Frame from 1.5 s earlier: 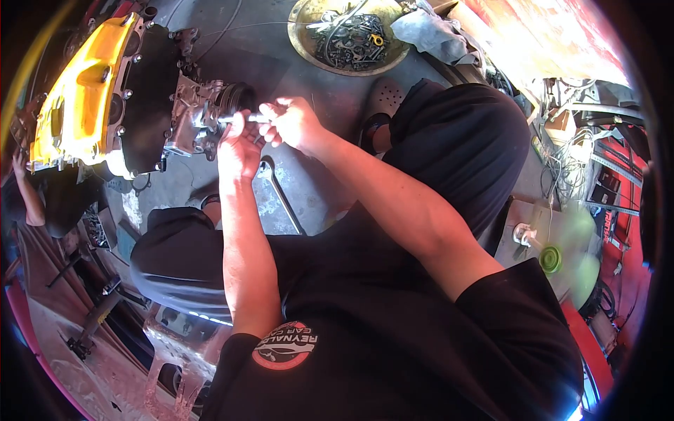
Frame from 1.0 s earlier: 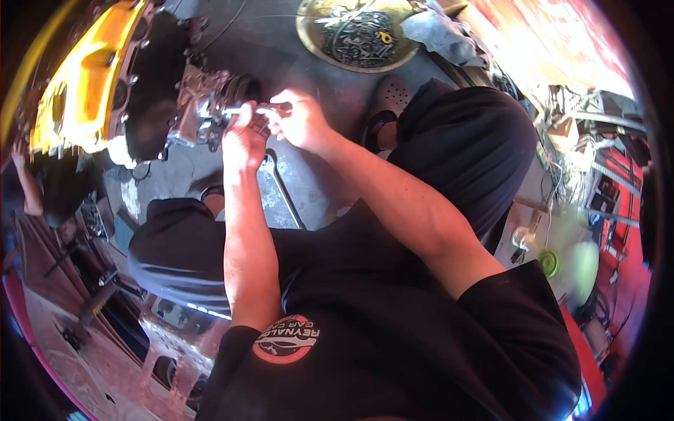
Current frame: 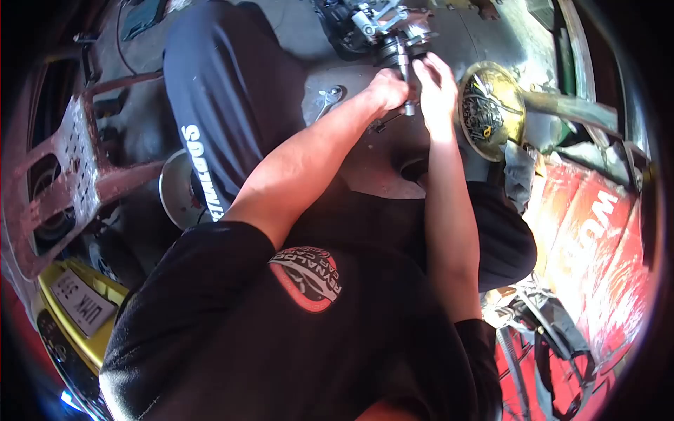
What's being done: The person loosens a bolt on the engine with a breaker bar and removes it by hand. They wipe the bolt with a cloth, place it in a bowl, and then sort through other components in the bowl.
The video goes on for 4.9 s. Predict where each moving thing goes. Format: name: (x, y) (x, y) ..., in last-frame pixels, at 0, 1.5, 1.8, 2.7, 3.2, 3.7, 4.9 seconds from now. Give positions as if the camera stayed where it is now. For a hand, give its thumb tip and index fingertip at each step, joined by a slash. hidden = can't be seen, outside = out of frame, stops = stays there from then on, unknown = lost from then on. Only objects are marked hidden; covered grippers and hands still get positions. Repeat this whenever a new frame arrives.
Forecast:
chrome socket wrench: (405, 76) (364, 150) (361, 157) (343, 138) (341, 142) (345, 133) (354, 127)
curved black hose: (492, 102) (492, 102) (492, 102) (492, 102) (492, 102) (492, 102) (483, 118)
left hand: (410, 92)/(409, 94) (360, 156)/(351, 153) (353, 159)/(348, 155) (334, 139)/(328, 134) (336, 142)/(328, 138) (341, 139)/(330, 132) (353, 134)/(341, 128)
right hand: (419, 65)/(429, 58) (474, 105)/(491, 120) (468, 100)/(473, 107) (477, 129)/(484, 125) (483, 140)/(484, 136) (487, 155)/(485, 155) (490, 139)/(486, 128)

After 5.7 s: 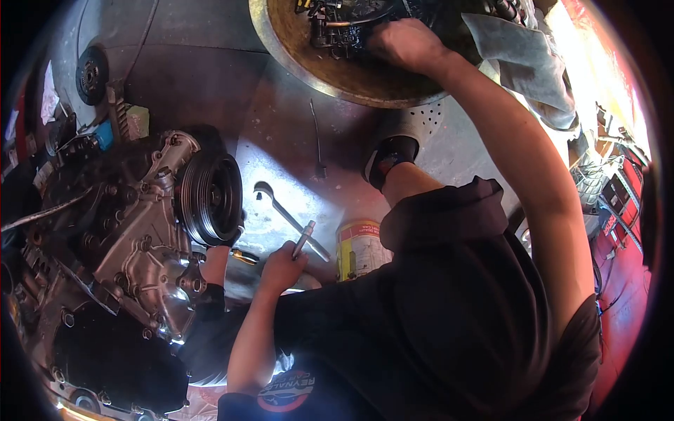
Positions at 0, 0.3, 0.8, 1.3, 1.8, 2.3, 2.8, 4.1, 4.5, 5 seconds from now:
dipstick with yellow ring handle: hidden hidden (429, 33) (343, 57) stops
yellow utility knife: (302, 4) (302, 4) outside (319, 7) (375, 50) stops
curved black hose: (363, 20) (363, 20) (363, 20) (363, 20) (363, 20) (321, 18) (326, 12) stops
right hand: (382, 50)/(375, 46) (405, 52)/(400, 48) (368, 35)/(353, 23) (349, 24)/(339, 7) (373, 19)/outside (368, 64)/(363, 24) (365, 66)/(379, 57) (400, 76)/(397, 48) (402, 78)/(394, 63) (389, 34)/(376, 15)

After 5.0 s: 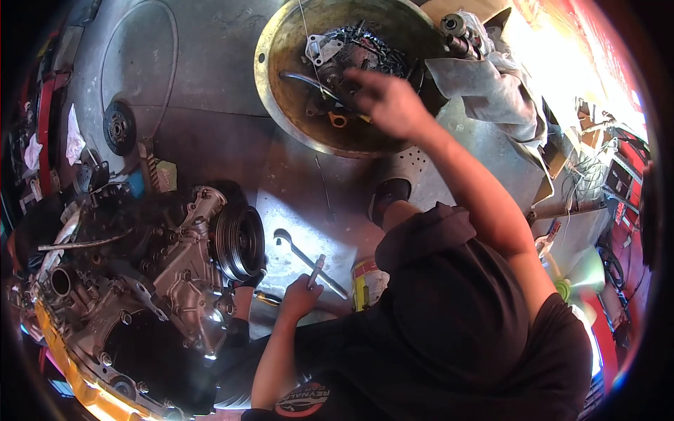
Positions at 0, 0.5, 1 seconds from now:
right hand: (366, 97)/(355, 80) (377, 95)/(383, 74) (376, 109)/(383, 90)

